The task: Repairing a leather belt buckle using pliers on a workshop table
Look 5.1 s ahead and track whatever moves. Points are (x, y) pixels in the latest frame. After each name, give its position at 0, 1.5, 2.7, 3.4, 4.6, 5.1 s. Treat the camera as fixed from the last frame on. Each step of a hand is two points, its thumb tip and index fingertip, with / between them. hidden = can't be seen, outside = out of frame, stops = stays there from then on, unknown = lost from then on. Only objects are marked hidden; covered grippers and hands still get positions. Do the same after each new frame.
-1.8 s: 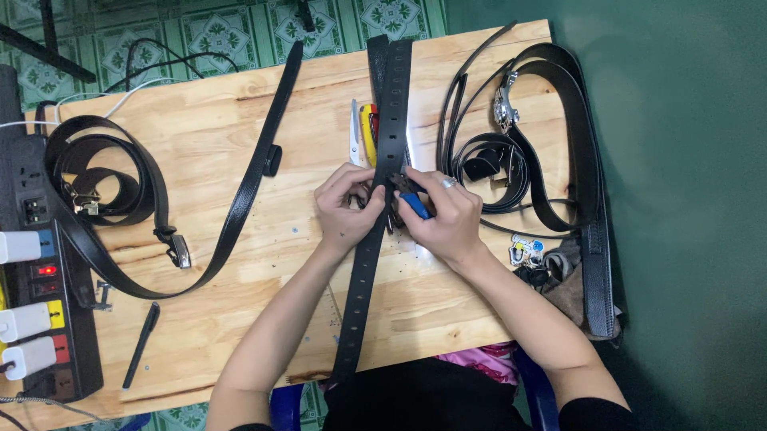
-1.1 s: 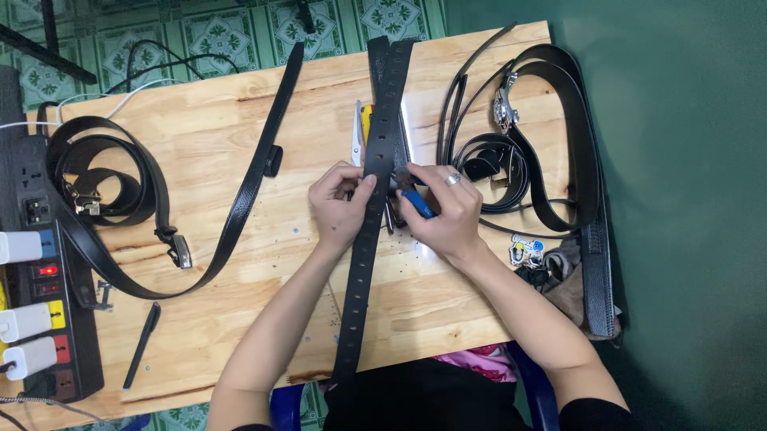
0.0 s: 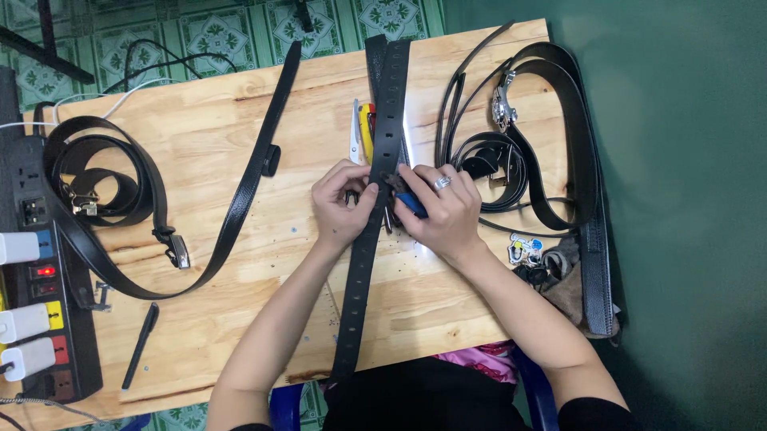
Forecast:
blue-handled pliers: (409, 198) (410, 199) (425, 191) (418, 188) stops
left hand: (377, 179)/(375, 168) (366, 168)/(370, 168) (385, 180)/(388, 173) stops
right hand: (393, 191)/(400, 172) (393, 200)/(387, 170) (409, 185)/(412, 158) (399, 180)/(417, 149) (398, 181)/(411, 151) (404, 176)/(415, 149)

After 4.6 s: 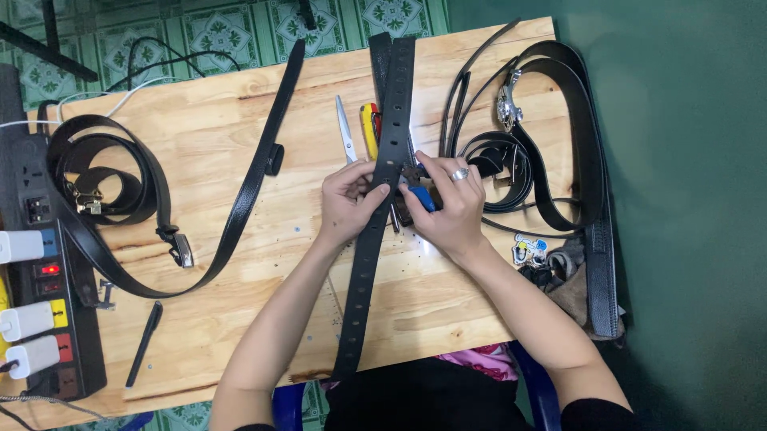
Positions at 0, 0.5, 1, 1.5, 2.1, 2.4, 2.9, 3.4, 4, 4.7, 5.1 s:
black leather belt with punched holes: (382, 201) (384, 201) (382, 201) (361, 198) (363, 197) (365, 199) (364, 199) (364, 198) (374, 197) stops
blue-handled pliers: (421, 190) (422, 186) (422, 191) (427, 204) (411, 192) (408, 207) (413, 207) (419, 211) stops
left hand: (387, 182)/(388, 166) (393, 182)/(391, 160) (387, 178)/(386, 159) (371, 177)/(365, 168) (353, 167)/(375, 173) (369, 176)/(373, 173) (359, 171)/(374, 174) (363, 171)/(376, 177) (380, 176)/(387, 179) (390, 180)/(394, 182) (385, 179)/(392, 184)
right hand: (402, 181)/(416, 152) (408, 177)/(420, 149) (409, 191)/(422, 151) (403, 210)/(410, 183) (413, 185)/(413, 200) (405, 199)/(417, 217) (417, 178)/(428, 217) (421, 188)/(390, 201) (424, 189)/(394, 215) (425, 189)/(408, 216) (418, 187)/(409, 222)

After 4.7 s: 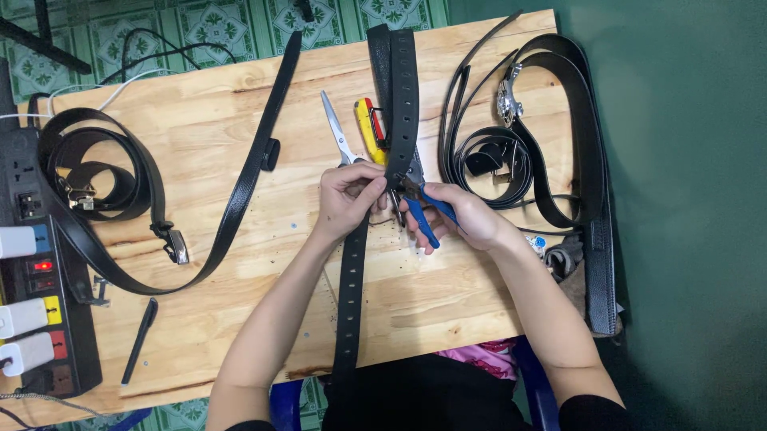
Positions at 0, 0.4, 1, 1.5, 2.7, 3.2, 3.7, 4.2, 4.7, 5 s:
right hand: (423, 187)/(406, 213) (416, 184)/(406, 220) (435, 175)/(426, 207) (421, 189)/(403, 212) (421, 189)/(419, 224) (422, 187)/(405, 220) (424, 191)/(406, 218) (422, 187)/(415, 224) (425, 185)/(417, 227) (418, 191)/(409, 229)

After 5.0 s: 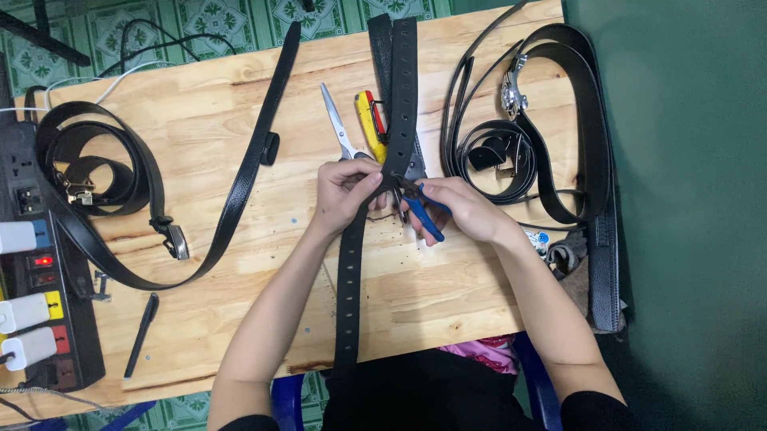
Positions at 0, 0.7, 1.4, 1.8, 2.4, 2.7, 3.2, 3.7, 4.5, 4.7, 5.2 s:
blue-handled pliers: (422, 204) (424, 207) (426, 201) (423, 214) (428, 218) (429, 216) (422, 216) (428, 215) (422, 215) (424, 216) (429, 216)
left hand: (384, 172)/(391, 178) (386, 179)/(392, 184) (379, 174)/(387, 183) (378, 174)/(384, 182) (382, 184)/(382, 195) stops

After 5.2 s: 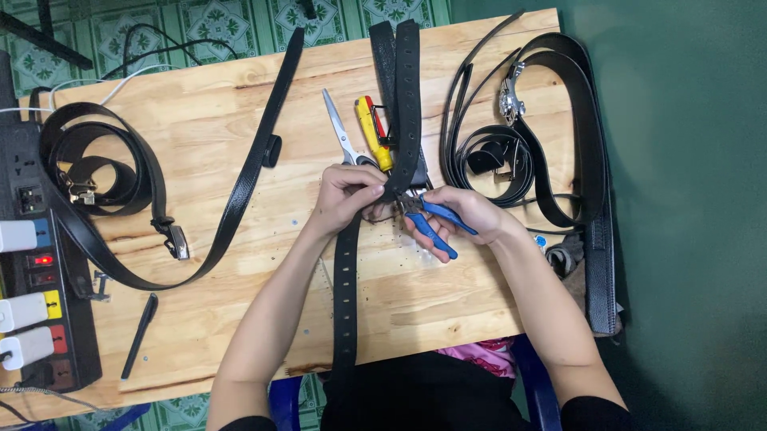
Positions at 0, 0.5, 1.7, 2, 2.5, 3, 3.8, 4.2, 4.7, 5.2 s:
blue-handled pliers: (429, 218) (424, 216) (427, 217) (426, 216) (419, 217) (422, 214) (420, 214) (423, 215) (420, 213) (413, 213)
right hand: (427, 196)/(410, 230) (427, 197)/(402, 226) (424, 195)/(405, 226) (427, 196)/(407, 228) (423, 193)/(395, 227) (423, 193)/(401, 226) (423, 187)/(400, 235) (426, 192)/(401, 232) (422, 193)/(397, 222) (421, 192)/(386, 218)

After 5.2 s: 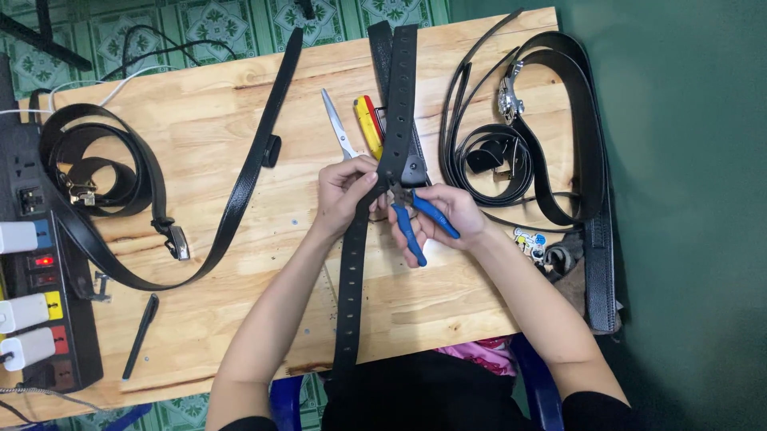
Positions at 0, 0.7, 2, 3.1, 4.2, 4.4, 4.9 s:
right hand: (420, 191)/(385, 217) (418, 191)/(390, 219) (417, 190)/(378, 213) (423, 186)/(387, 202) (416, 192)/(375, 210) (416, 193)/(376, 212) (414, 193)/(385, 211)

